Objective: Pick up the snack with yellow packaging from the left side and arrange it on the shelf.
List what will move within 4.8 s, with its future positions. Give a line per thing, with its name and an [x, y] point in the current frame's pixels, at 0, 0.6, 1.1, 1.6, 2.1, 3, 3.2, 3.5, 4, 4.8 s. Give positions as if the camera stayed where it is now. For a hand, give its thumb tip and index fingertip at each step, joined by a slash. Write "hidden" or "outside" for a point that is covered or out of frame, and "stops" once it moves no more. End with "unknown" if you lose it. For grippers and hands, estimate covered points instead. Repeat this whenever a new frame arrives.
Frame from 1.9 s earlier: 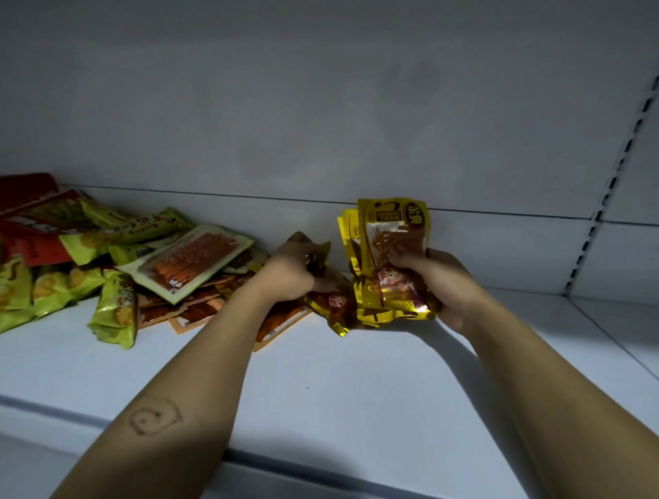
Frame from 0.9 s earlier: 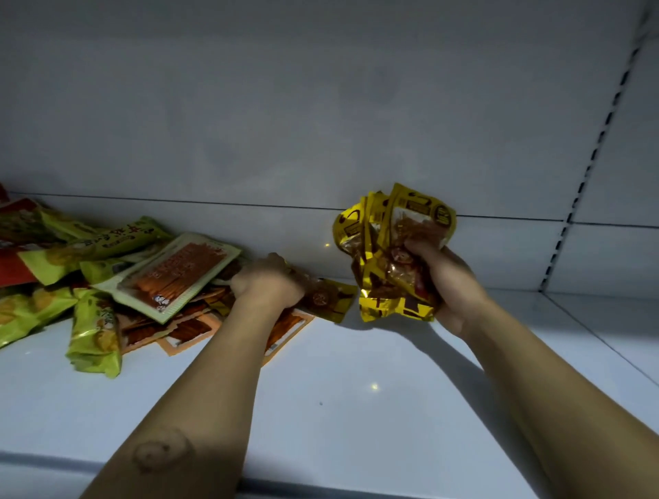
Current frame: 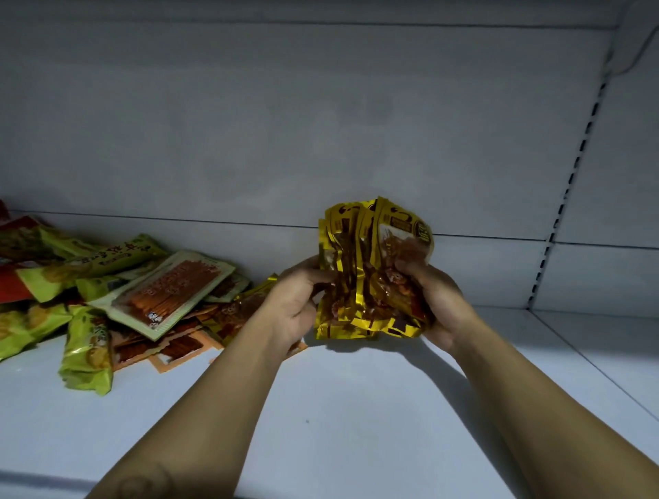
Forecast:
bunch of yellow snack packets: [373, 270] [370, 250] [547, 259] outside outside outside outside outside outside outside
left hand: [340, 280]/[348, 261] [377, 251]/[361, 238] [561, 254]/[538, 241] outside outside outside outside [618, 313]/[577, 287] outside outside
right hand: [392, 266]/[382, 266] [396, 250]/[401, 246] [578, 273]/[604, 258] outside outside outside outside outside outside outside

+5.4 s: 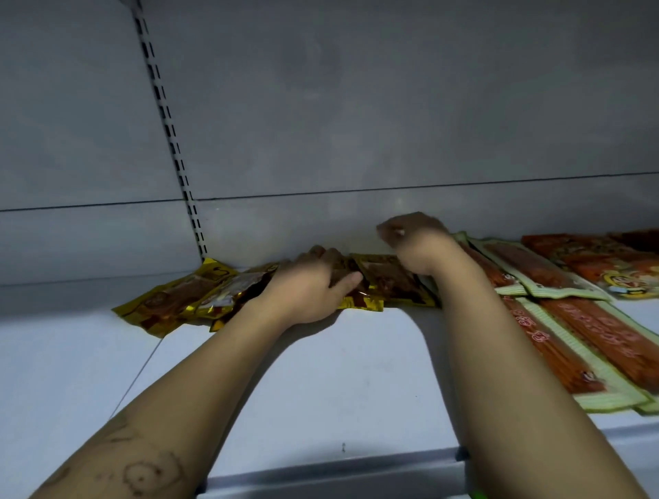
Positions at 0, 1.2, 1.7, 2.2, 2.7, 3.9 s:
bunch of yellow snack packets: [366, 281] [266, 247] [311, 241] [311, 247] [347, 276] [315, 260]
left hand: [356, 277]/[343, 258] [261, 229]/[267, 214] [300, 229]/[300, 239] [278, 245]/[258, 261] [311, 287]/[311, 285] [306, 250]/[298, 222]
right hand: [383, 232]/[376, 233] [298, 253]/[305, 229] [316, 243]/[323, 203] [317, 243]/[316, 215] [359, 263]/[356, 255] [308, 242]/[312, 225]

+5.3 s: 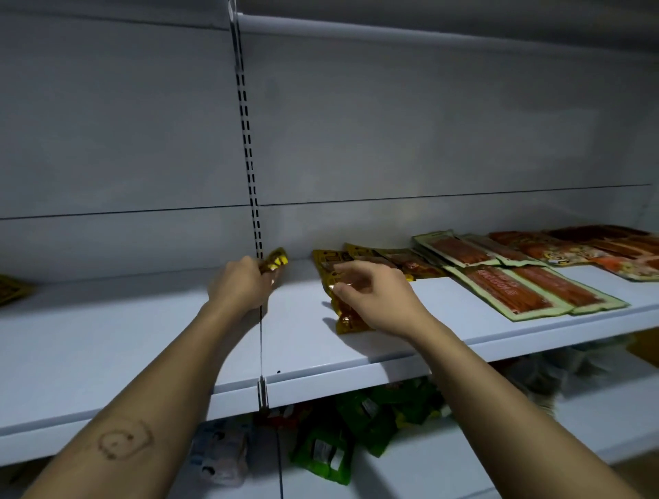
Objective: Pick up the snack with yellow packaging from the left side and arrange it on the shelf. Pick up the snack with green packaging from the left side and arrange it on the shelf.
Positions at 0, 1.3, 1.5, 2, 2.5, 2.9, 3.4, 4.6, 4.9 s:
bunch of yellow snack packets: [345, 276] [384, 284] [384, 284] [368, 291] stops
left hand: [267, 272]/[265, 275] [403, 308]/[383, 291] [400, 306]/[380, 289] [352, 283]/[322, 255] outside outside outside outside outside
right hand: [335, 284]/[334, 265] [410, 302]/[399, 287] [411, 302]/[400, 287] [347, 269]/[343, 228] outside outside outside outside outside

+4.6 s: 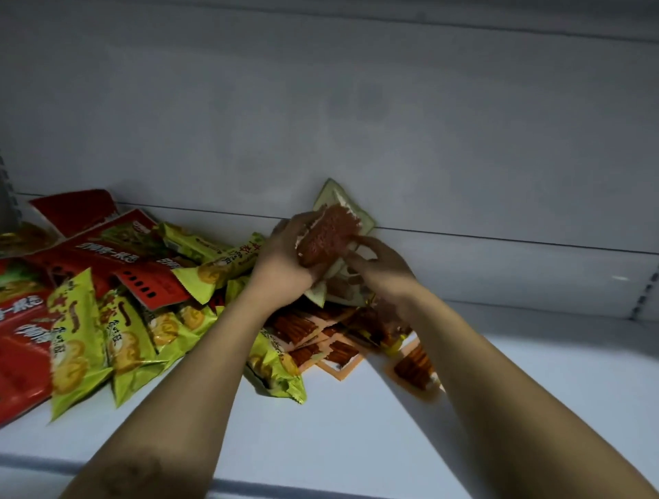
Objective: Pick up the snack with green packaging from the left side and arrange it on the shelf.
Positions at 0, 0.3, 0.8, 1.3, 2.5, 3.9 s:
green-edged spicy strip packet: [332, 237] [353, 250] [370, 261] [368, 264] outside outside
green-edged spicy strip packet: [345, 290] [334, 288] [316, 284] [334, 285] outside outside
left hand: [330, 261]/[319, 213] [339, 260]/[336, 227] [290, 287]/[307, 268] [310, 253]/[317, 208] unknown
right hand: [339, 248]/[349, 238] [359, 264]/[381, 232] [382, 265]/[402, 232] [371, 268]/[361, 275] unknown

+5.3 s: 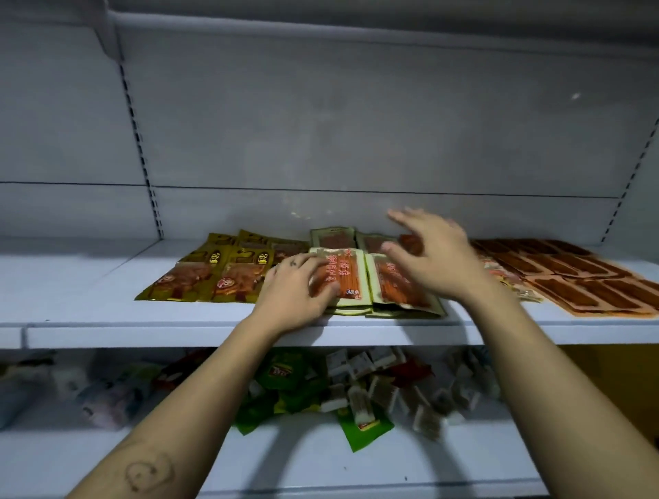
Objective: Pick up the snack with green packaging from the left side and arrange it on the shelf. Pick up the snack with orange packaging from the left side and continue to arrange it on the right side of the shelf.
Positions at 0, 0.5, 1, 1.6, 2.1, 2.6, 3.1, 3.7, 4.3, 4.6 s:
green-edged spicy strip packet: [338, 276] [306, 274] hidden hidden hidden hidden hidden hidden hidden hidden
left hand: [338, 280]/[326, 254] [89, 242]/[86, 211] outside outside outside outside outside outside outside outside
right hand: [384, 240]/[387, 205] [129, 240]/[141, 203] outside outside outside outside outside outside outside outside

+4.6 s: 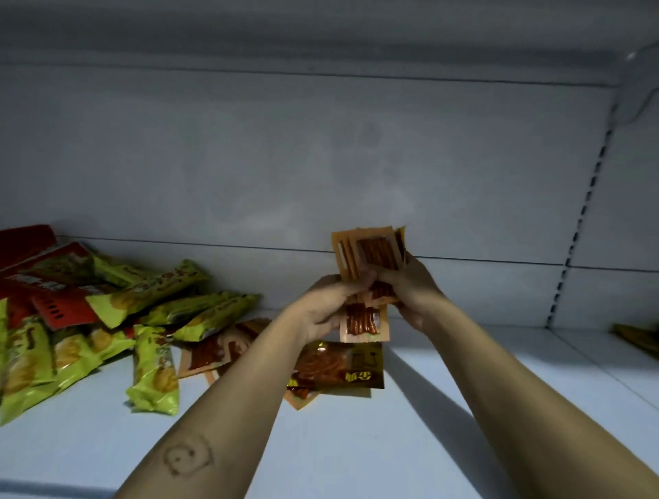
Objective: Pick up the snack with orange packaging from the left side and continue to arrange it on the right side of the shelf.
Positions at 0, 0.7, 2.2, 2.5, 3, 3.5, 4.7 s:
bunch of orange snack packets: [369, 273] [408, 295] [418, 302] [423, 300] [419, 314] [431, 291] hidden
left hand: [377, 276]/[375, 285] [413, 309]/[408, 291] [409, 301]/[412, 297] [413, 297]/[412, 291] [409, 320]/[405, 306] [407, 293]/[403, 287] outside
right hand: [363, 266]/[366, 254] [419, 292]/[425, 287] [426, 304]/[428, 293] [437, 299]/[433, 287] [427, 324]/[426, 302] [443, 307]/[450, 287] unknown

